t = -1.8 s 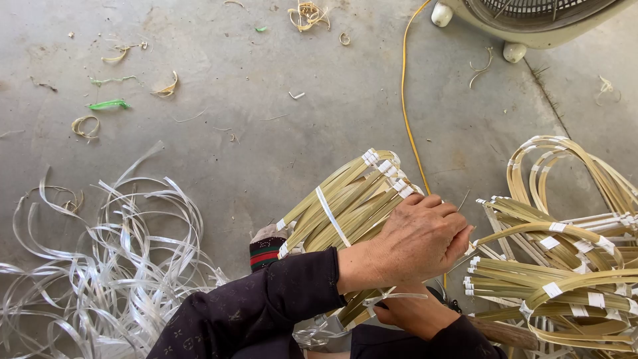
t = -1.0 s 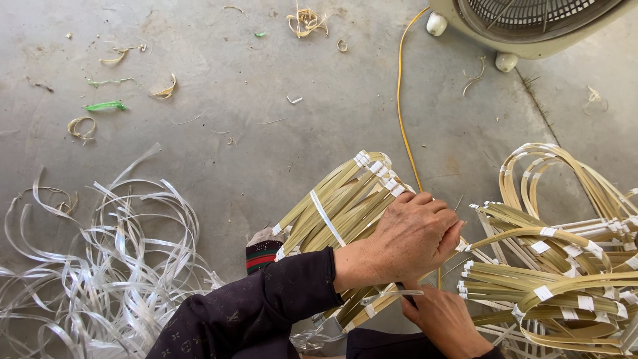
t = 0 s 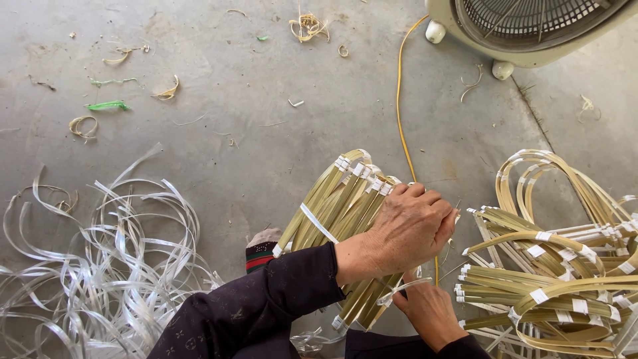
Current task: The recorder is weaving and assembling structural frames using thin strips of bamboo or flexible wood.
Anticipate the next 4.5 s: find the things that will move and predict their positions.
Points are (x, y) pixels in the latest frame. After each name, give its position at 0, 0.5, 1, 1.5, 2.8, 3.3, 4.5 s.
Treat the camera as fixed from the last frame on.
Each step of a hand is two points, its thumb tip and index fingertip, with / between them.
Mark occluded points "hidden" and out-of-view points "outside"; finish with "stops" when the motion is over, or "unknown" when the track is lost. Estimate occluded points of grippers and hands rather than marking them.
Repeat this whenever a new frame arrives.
knife with wooden handle: (408, 279) (411, 271) (471, 326) hidden hidden (388, 290) hidden
left hand: (456, 217)/(440, 223) (451, 215)/(431, 226) (438, 231)/(437, 224) (433, 226)/(431, 222) (435, 235)/(435, 231) (423, 219)/(422, 215) unknown
right hand: (394, 295)/(408, 281) (416, 281)/(417, 273) (411, 270)/(417, 264) (399, 287)/(401, 287) (390, 288)/(390, 283) (391, 292)/(389, 288) unknown

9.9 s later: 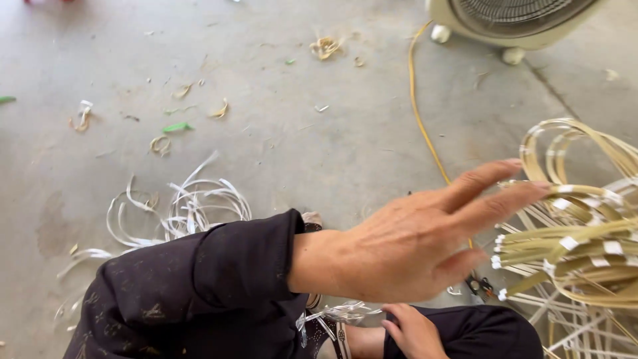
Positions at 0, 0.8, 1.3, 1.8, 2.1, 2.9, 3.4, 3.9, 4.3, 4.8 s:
knife with wooden handle: (400, 223) (400, 223) (400, 223) (420, 224) (466, 213) stops
white plastic strap: (344, 313) (522, 248) (416, 227) (374, 199) (393, 209) (367, 228) (369, 218) (373, 213) (374, 197) (380, 217)
arched bamboo frame: hidden hidden hidden hidden hidden (613, 277) outside (383, 236) (384, 223) (388, 225)
left hand: (470, 252)/(535, 185) (468, 295)/(490, 214) (363, 200)/(359, 207) (342, 189)/(339, 190) (375, 213)/(364, 214) (349, 221)/(351, 222) (353, 213)/(354, 214) (356, 201)/(351, 214) (357, 208)/(354, 219) (359, 207)/(358, 217)
right hand: (383, 324)/(384, 306) (578, 256)/(582, 260) (511, 273)/(513, 271) (409, 254)/(412, 237) (424, 234)/(456, 202) (548, 295)/(554, 288) outside (421, 207)/(420, 211) (437, 196)/(422, 193) (422, 219)/(417, 225)

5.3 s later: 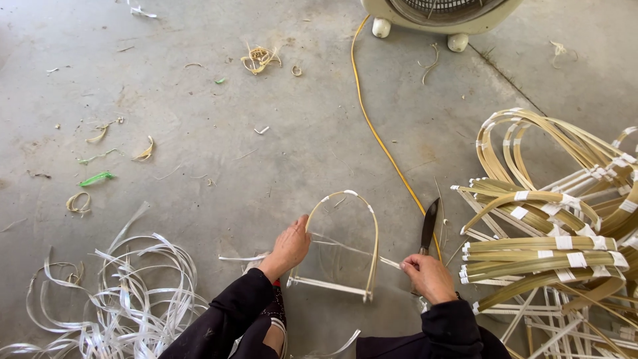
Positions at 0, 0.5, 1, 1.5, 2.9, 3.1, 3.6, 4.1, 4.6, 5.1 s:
arched bamboo frame: hidden (537, 280) (529, 284) (340, 244) stops
arched bamboo frame: hidden hidden hidden hidden hidden hidden (539, 205) (349, 230) (326, 238) (287, 210)
arched bamboo frame: hidden hidden hidden hidden hidden hidden (514, 213) (396, 196) (381, 193) (389, 189)
left hand: (307, 235)/(305, 217) (301, 253)/(300, 230) (292, 243)/(289, 226) (306, 238)/(305, 227) (300, 244)/(295, 225) (293, 247)/(294, 229) (300, 252)/(299, 231) (284, 218)/(295, 218) (283, 225)/(281, 210) (247, 210)/(245, 194)
right hand: (402, 266)/(404, 266) (526, 283)/(549, 297) (444, 298)/(451, 293) (355, 303)/(353, 283) (389, 278)/(399, 264) (494, 254)/(507, 237) (538, 267)/(552, 257) (374, 312)/(365, 298) (381, 256)/(381, 234) (373, 253)/(373, 245)

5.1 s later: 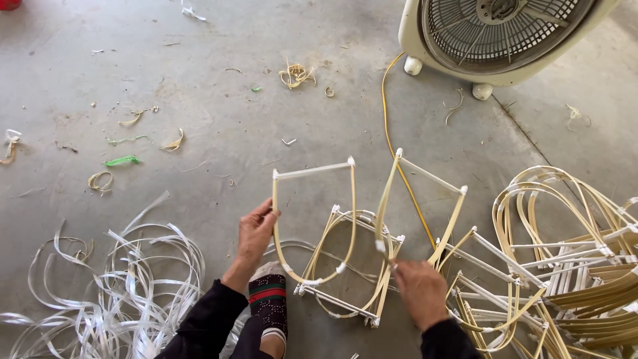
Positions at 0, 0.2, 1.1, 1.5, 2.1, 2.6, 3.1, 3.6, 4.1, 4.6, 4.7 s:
arched bamboo frame: (314, 219) (298, 203) (369, 264) (358, 269) (355, 264) stops
arched bamboo frame: (419, 214) (370, 252) (358, 262) stops
arched bamboo frame: (488, 279) (488, 279) (488, 279) (488, 279) (488, 283) (370, 262) (361, 262) stops
arched bamboo frame: hidden hidden (479, 300) (479, 300) (479, 300) (479, 300) (471, 298) (479, 269) (356, 269) (359, 265) (359, 265)
arched bamboo frame: hidden hidden hidden hidden hidden hidden (495, 334) (495, 334) (495, 334) (510, 319) (504, 298)
left hand: (278, 214)/(278, 199) (261, 201)/(262, 187) (328, 238)/(330, 215) (323, 250)/(330, 248) (322, 250)/(323, 235) (321, 237)/(323, 232) (330, 244)/(330, 224) (329, 226)/(332, 218) (330, 244)/(330, 232) (334, 246)/(333, 229) (335, 241)/(333, 226)
right hand: (393, 273)/(393, 266) (360, 313)/(361, 311) (406, 299)/(410, 279) (406, 282)/(410, 271) (466, 328)/(465, 317) (384, 333)/(376, 319) (476, 356)/(474, 338) (562, 321)/(531, 318) (440, 259)/(441, 244) (479, 352)/(484, 345) (468, 351)/(472, 342)

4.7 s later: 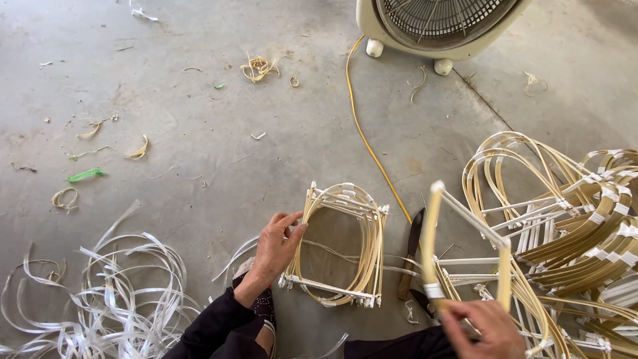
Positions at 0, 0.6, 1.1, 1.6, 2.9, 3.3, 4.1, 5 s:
black snips: (427, 304) (427, 304) (427, 304) (427, 304) (427, 304) (427, 304) (427, 304) (436, 222)
arched bamboo frame: (466, 259) (341, 240) stops
arched bamboo frame: hidden hidden (327, 260) (312, 274) (320, 291) (309, 277) (196, 225) (196, 225)
arched bamboo frame: hidden hidden (330, 253) (323, 267) (334, 284) (337, 271) (307, 249) (221, 218)
left hand: (305, 228)/(303, 214) (308, 232)/(297, 207) (295, 238)/(295, 227) (297, 244)/(303, 233) (299, 250)/(305, 234) (280, 240)/(291, 227) (296, 297)/(297, 241) (225, 251)/(234, 250)
right hand: (441, 315)/(443, 305) (383, 279)/(386, 263) (398, 296)/(401, 272) (364, 309)/(353, 310) (389, 296)/(378, 294) (416, 278)/(396, 285) (325, 305)/(325, 287) (431, 225)/(431, 226)

